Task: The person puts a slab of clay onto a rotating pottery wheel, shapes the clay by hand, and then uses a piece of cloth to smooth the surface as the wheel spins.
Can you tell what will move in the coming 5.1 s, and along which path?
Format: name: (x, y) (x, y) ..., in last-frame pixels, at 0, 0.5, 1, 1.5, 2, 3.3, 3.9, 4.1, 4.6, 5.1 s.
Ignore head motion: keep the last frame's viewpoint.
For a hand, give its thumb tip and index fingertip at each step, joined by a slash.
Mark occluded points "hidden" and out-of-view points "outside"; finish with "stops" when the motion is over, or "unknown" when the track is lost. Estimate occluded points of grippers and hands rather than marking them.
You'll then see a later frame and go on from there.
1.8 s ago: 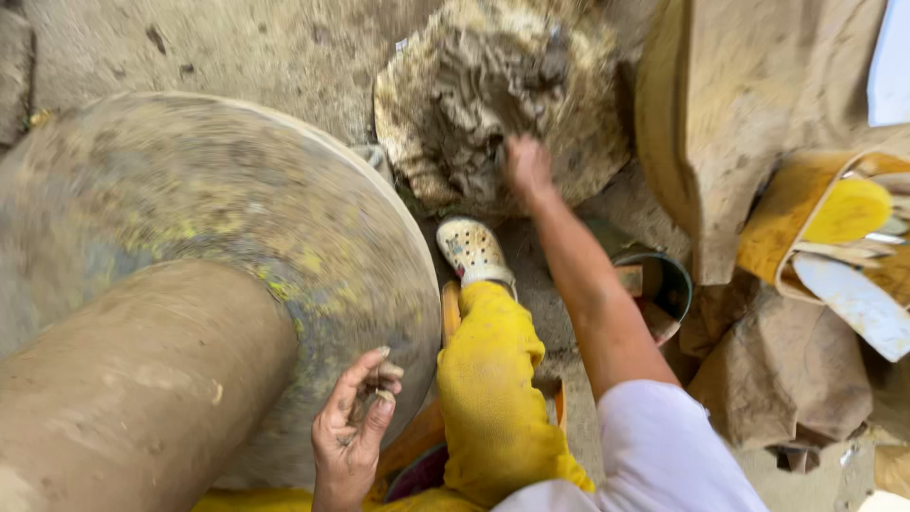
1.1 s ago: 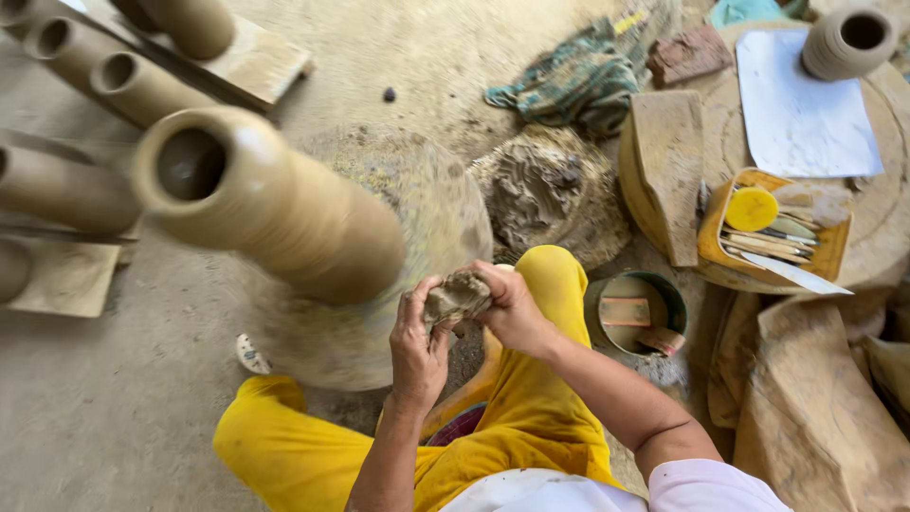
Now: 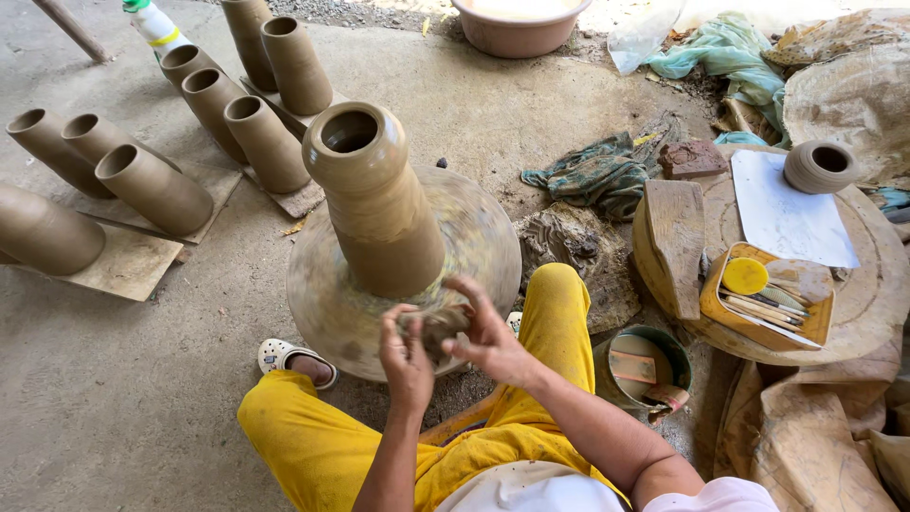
slab of wet clay: (438, 329) (436, 313) (429, 330) (425, 320) (425, 311) (471, 295) (462, 300) (456, 299) (425, 303) (431, 329)
round pottery wheel: (404, 273) (404, 273) (404, 273) (404, 273) (404, 273) (400, 252) stops
tall clay vase with bulbous top: (374, 202) (374, 202) (374, 202) (374, 202) (374, 202) (366, 178) (355, 179) (364, 174) stops
left hand: (416, 317)/(417, 308) (416, 298)/(416, 284) (420, 343)/(403, 291) (398, 323)/(404, 296) (406, 304)/(400, 296) (322, 320)/(297, 323) (368, 348)/(353, 365) (398, 335)/(397, 349) (437, 314)/(394, 279) (422, 333)/(412, 308)
right hand: (447, 336)/(450, 295) (434, 322)/(432, 285) (443, 331)/(439, 305) (443, 333)/(437, 297) (444, 325)/(444, 284) (478, 301)/(479, 273) (472, 307)/(469, 277) (464, 306)/(460, 281) (447, 315)/(436, 286) (447, 328)/(437, 294)

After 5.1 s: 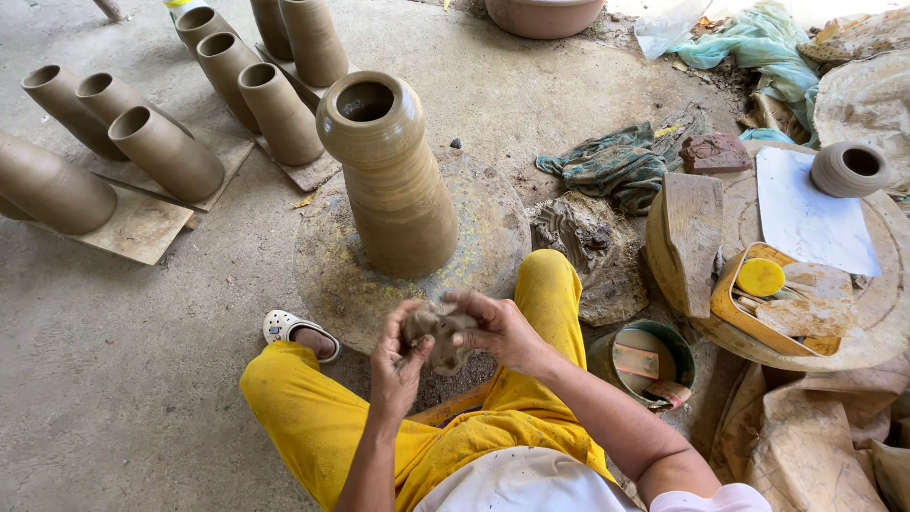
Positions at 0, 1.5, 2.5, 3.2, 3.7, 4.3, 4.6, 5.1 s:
slab of wet clay: (439, 337) (460, 326) (450, 332) (443, 320) stops
left hand: (430, 340)/(422, 315) (444, 338)/(423, 301) (433, 342)/(414, 297) (423, 319)/(427, 308) (427, 322)/(422, 308) (439, 326)/(416, 299) (435, 337)/(396, 293) (438, 320)/(410, 285)
right hand: (456, 336)/(448, 302) (462, 328)/(457, 295) (468, 322)/(462, 303) (465, 317)/(462, 284) (450, 336)/(450, 281) (461, 312)/(459, 290) (458, 319)/(461, 290) (452, 323)/(451, 295)

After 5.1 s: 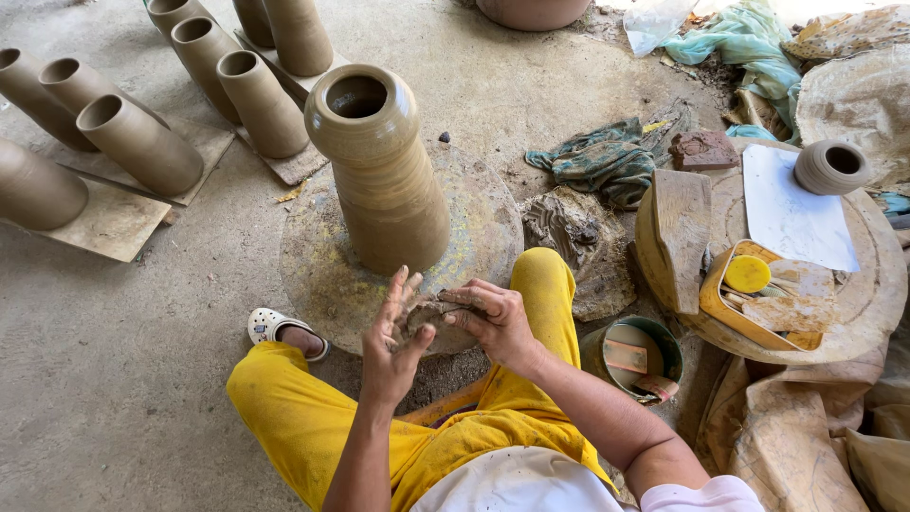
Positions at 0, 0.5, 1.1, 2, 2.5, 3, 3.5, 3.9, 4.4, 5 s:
slab of wet clay: (437, 323) (429, 304) (420, 292) (421, 286) (420, 294) (408, 282) (414, 291) (419, 293) (413, 301) (409, 283)
left hand: (431, 319)/(402, 283) (405, 306)/(396, 277) (400, 280)/(399, 268) (384, 290)/(393, 268) (398, 286)/(392, 269) (377, 286)/(382, 278) (377, 287)/(385, 277) (389, 285)/(394, 276) (392, 291)/(400, 282) (404, 285)/(373, 256)
right hand: (445, 322)/(445, 292) (442, 309)/(440, 279) (427, 279)/(422, 260) (425, 281)/(435, 242) (424, 275)/(421, 259) (415, 326)/(426, 225) (438, 284)/(432, 257) (433, 289)/(430, 258) (458, 300)/(424, 252) (444, 277)/(429, 255)

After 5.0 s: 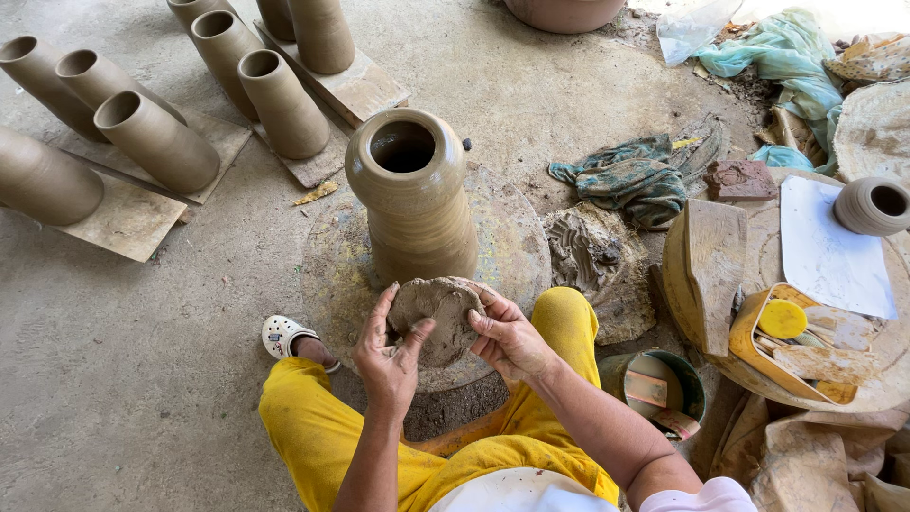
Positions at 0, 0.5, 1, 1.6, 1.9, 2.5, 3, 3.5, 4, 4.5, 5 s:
slab of wet clay: (434, 319) (440, 298) (432, 303) (436, 316) (431, 301) (397, 131) stops
left hand: (430, 323)/(397, 289) (421, 321)/(408, 296) (447, 343)/(356, 285) (419, 320)/(389, 287) (406, 303)/(393, 282) (371, 102)/(360, 83) (371, 110)/(359, 95) (356, 150)/(338, 106) (403, 205)/(385, 163) (363, 221)/(338, 176) (388, 360)/(363, 338)
right hand: (471, 314)/(455, 288) (480, 322)/(469, 265) (472, 301)/(472, 271) (465, 325)/(460, 290) (461, 307)/(457, 276) (416, 104)/(422, 77) (427, 112)/(431, 93) (437, 143)/(438, 108) (453, 199)/(440, 187) (440, 204)/(448, 198) (434, 211)/(437, 206)

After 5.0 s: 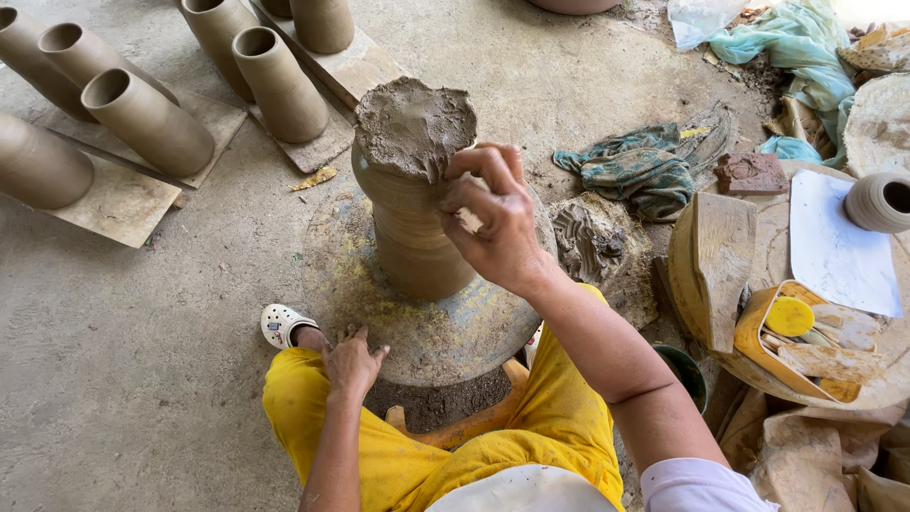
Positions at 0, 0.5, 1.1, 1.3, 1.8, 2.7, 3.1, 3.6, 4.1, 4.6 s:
slab of wet clay: (414, 128) (412, 128) (410, 127) (410, 128) (411, 134) (413, 142) stops
left hand: (389, 350)/(363, 328) (408, 361)/(387, 351) (465, 386)/(449, 369) (478, 386)/(467, 360) (485, 399)/(477, 367) (424, 363)/(403, 331) (413, 353)/(370, 324) (406, 347)/(374, 331) (444, 373)/(413, 347) (438, 365)/(417, 333)
right hand: (448, 207)/(452, 202) (446, 206)/(446, 191) (443, 199)/(438, 169) (453, 219)/(456, 209) (457, 210)/(465, 195) (462, 207)/(461, 191) (461, 190)/(455, 163) (463, 196)/(459, 169) stops

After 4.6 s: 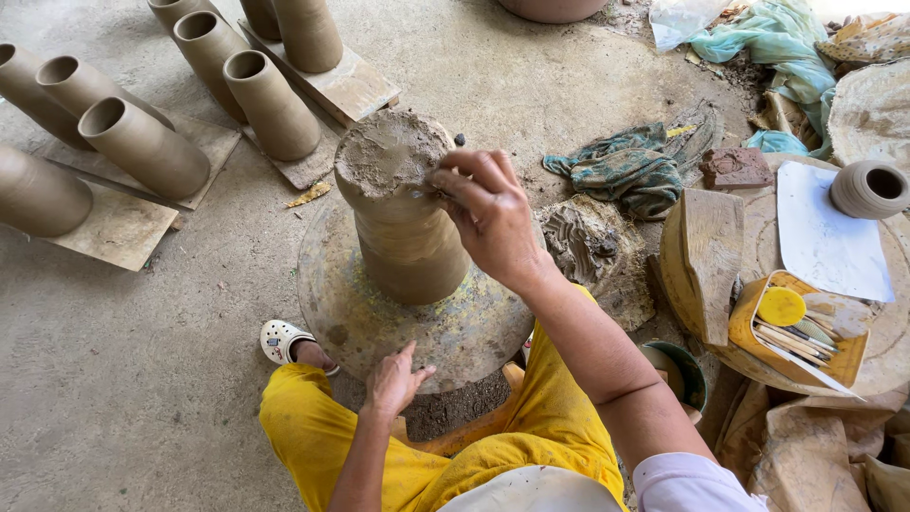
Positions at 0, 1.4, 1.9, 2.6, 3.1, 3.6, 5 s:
left hand: (435, 370)/(413, 339) (444, 381)/(422, 357) (426, 370)/(404, 341) (449, 382)/(430, 346) (421, 374)/(393, 343) (457, 392)/(435, 356) (418, 371)/(432, 389)
right hand: (439, 200)/(437, 177) (436, 205)/(432, 172) (437, 207)/(435, 178) (436, 220)/(434, 202) (453, 217)/(441, 188) (444, 209)/(435, 192) (460, 163)/(446, 128)

